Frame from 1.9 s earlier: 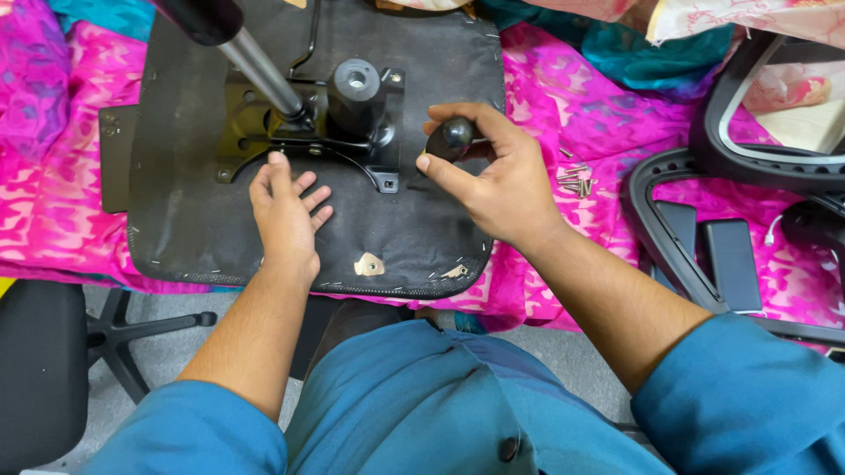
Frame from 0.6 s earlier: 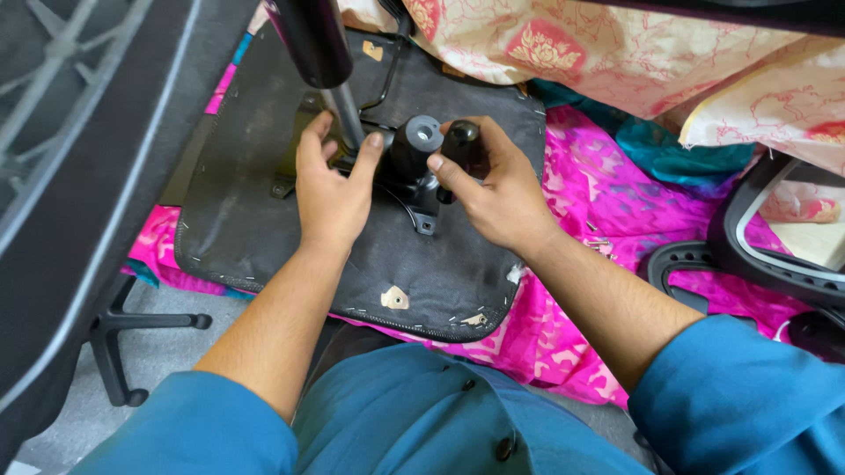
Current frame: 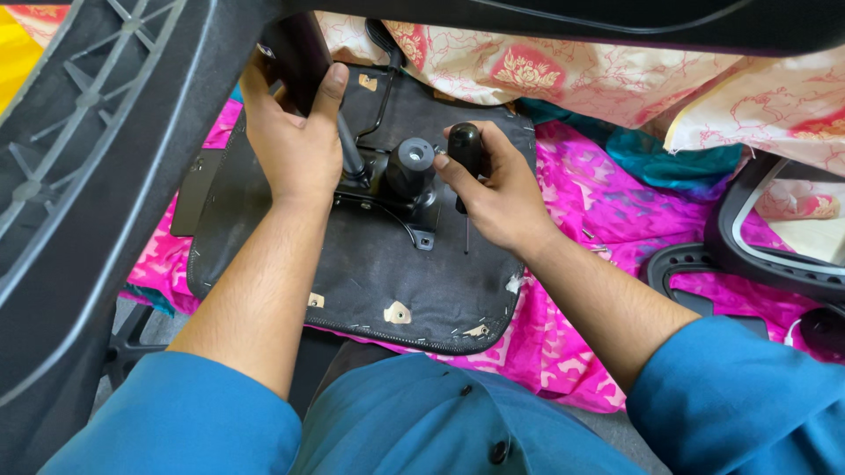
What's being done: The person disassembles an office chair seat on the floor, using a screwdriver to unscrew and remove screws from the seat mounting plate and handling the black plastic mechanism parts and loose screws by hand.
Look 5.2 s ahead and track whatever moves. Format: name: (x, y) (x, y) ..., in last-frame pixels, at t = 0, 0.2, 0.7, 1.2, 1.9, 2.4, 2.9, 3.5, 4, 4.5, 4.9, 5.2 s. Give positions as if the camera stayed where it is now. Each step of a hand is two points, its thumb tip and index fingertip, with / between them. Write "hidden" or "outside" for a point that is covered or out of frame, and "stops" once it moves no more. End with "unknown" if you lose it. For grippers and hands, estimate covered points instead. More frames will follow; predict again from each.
black-handled screwdriver: (465, 161) (465, 160) (455, 165) (482, 188) (640, 209) (692, 202) (629, 142) (573, 158) (542, 171) (508, 112) (493, 75) (477, 62)
black five-leg chair base with gas cylinder: (231, 20) (231, 16) outside outside (307, 57) (322, 100) (290, 2) (258, 73) (218, 5) stops
left hand: (346, 70)/(274, 42) (345, 63)/(282, 30) (353, 58)/(295, 16) (371, 73)/(294, 15) (546, 158)/(489, 113) (570, 106)/(451, 77) (526, 94)/(395, 87) (389, 91)/(377, 69) (407, 159)/(379, 147) (408, 156)/(398, 130) (443, 124)/(438, 111) (459, 126)/(452, 101)
right hand: (438, 161)/(449, 140) (438, 162)/(446, 140) (430, 172)/(437, 144) (459, 186)/(479, 157) (619, 222)/(632, 185) (675, 212)/(680, 173) (601, 154)/(596, 115) (543, 182)/(538, 130) (525, 194)/(526, 132) (494, 116)/(507, 74) (480, 83)/(495, 33) (464, 73)/(471, 30)

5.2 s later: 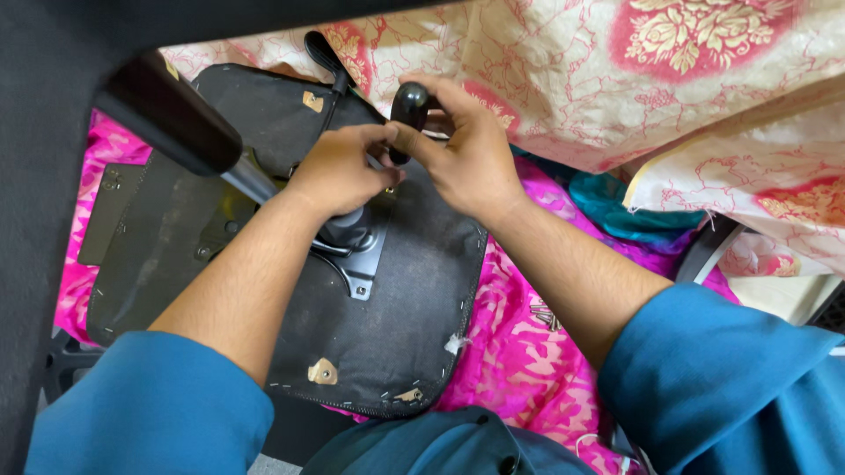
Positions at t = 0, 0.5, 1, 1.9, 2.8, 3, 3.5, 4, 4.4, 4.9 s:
black-handled screwdriver: (407, 121) (391, 122) (394, 125) (402, 125) (384, 128) (384, 129) (380, 136) (377, 144) (384, 133) (385, 131)
left hand: (398, 178)/(394, 149) (392, 170)/(388, 150) (371, 168)/(382, 144) (371, 164)/(387, 146) (395, 168)/(380, 152) (396, 171)/(376, 153) (394, 169)/(381, 150) (395, 172)/(385, 151) (394, 175)/(385, 149) (386, 169)/(389, 147)
right hand: (390, 133)/(402, 87) (377, 145)/(377, 76) (391, 139)/(385, 72) (394, 139)/(390, 69) (390, 133)/(370, 90) (394, 129)/(367, 89) (381, 136)/(361, 97) (388, 147)/(360, 109) (372, 142)/(361, 102) (385, 137)/(370, 94)

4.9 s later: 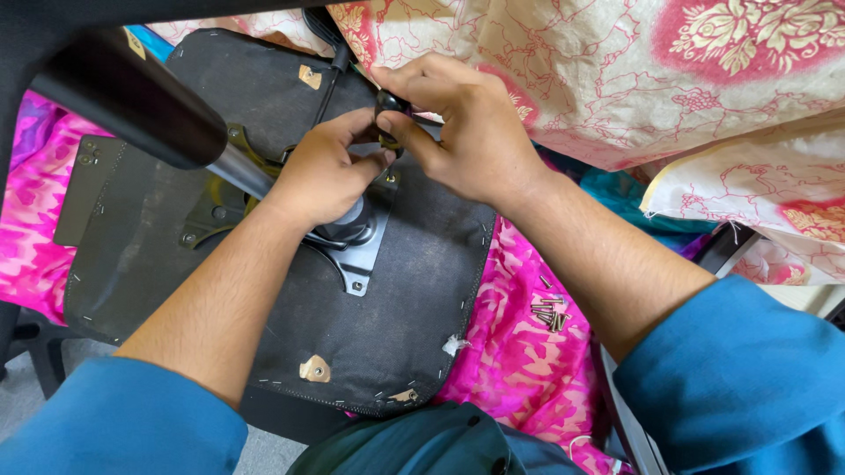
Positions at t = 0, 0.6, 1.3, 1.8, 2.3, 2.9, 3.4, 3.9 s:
left hand: (389, 158)/(392, 134) (398, 164)/(384, 129) (402, 164)/(385, 127) (397, 160)/(381, 132) (400, 162)/(381, 134) (396, 161)/(389, 131) (395, 159)/(377, 125) (399, 167)/(387, 136)
right hand: (389, 126)/(375, 76) (391, 118)/(370, 77) (370, 117)/(367, 83) (410, 117)/(382, 90) (388, 122)/(384, 94) (400, 127)/(379, 88) (384, 120)/(369, 81) (368, 125)/(366, 95)

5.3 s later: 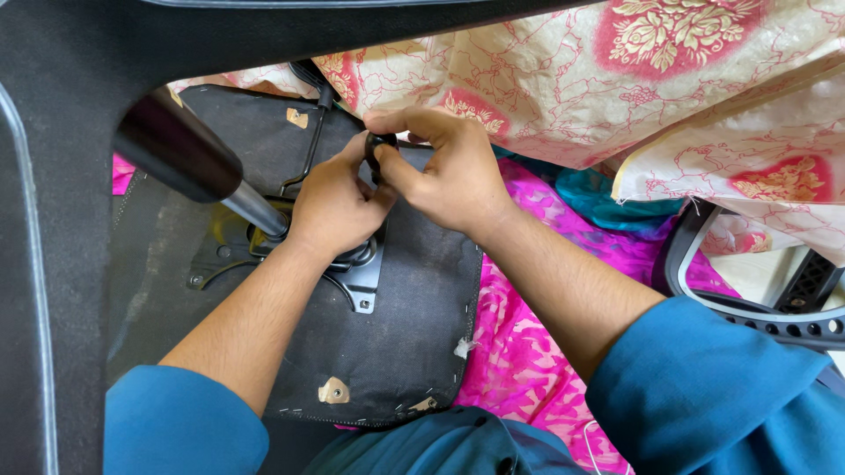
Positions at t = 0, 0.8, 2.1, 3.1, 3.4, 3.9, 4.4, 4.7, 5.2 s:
black-handled screwdriver: (376, 153) (375, 146) (388, 155) (396, 168) (392, 169) (383, 150) (378, 165) (381, 147) (385, 160)
left hand: (392, 188)/(382, 152) (390, 186)/(369, 133) (393, 186)/(381, 142) (393, 198)/(393, 173) (396, 203)/(377, 175) (390, 190)/(380, 161) stops
right hand: (386, 154)/(378, 127) (371, 148)/(365, 95) (388, 141)/(371, 107) (425, 160)/(381, 132) (370, 173)/(381, 131) (387, 150)/(376, 116) (365, 163)/(362, 138) (378, 152)/(371, 114) (372, 164)/(367, 129)

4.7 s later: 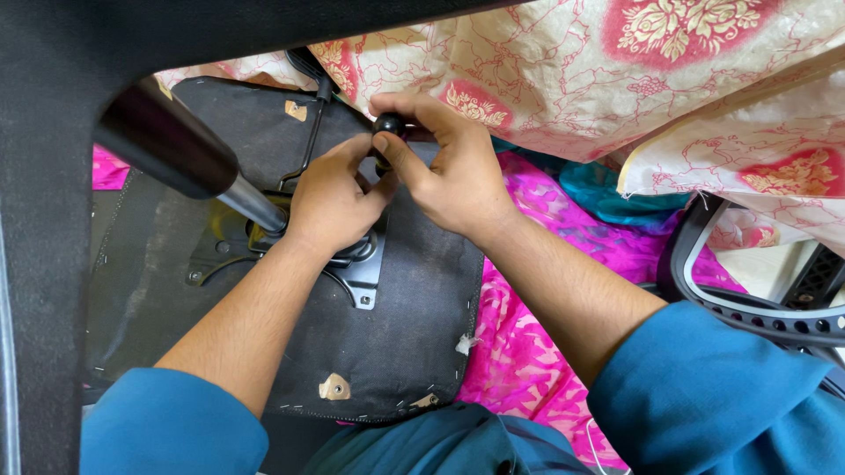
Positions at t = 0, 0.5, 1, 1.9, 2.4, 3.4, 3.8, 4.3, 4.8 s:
left hand: (397, 178)/(386, 149) (393, 184)/(382, 149) (393, 181)/(378, 145) (393, 179)/(369, 148) (394, 171)/(381, 144) stops
right hand: (384, 142)/(377, 102) (378, 154)/(373, 118) (402, 143)/(376, 99) (406, 146)/(373, 101) (388, 134)/(365, 92) (382, 142)/(367, 110) (374, 134)/(373, 99) (374, 140)/(364, 116) (407, 139)/(374, 105)

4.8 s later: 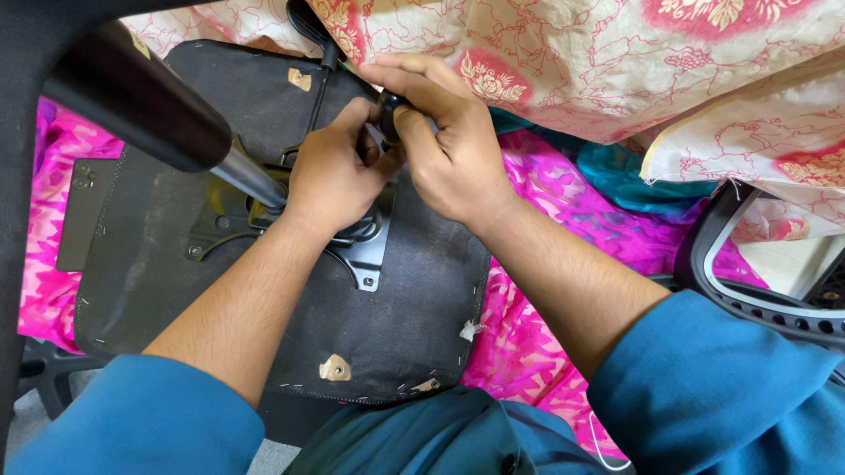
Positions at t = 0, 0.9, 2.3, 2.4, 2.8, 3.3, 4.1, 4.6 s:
black-handled screwdriver: (389, 121) (391, 117) (395, 112) (394, 104) (391, 120) (383, 109) stops
right hand: (409, 119)/(374, 80) (375, 117)/(368, 74) (378, 105)/(369, 61) (387, 106)/(379, 45) (367, 127)/(364, 74) (391, 107)/(369, 64) (396, 108)/(376, 63) (382, 123)/(368, 62)

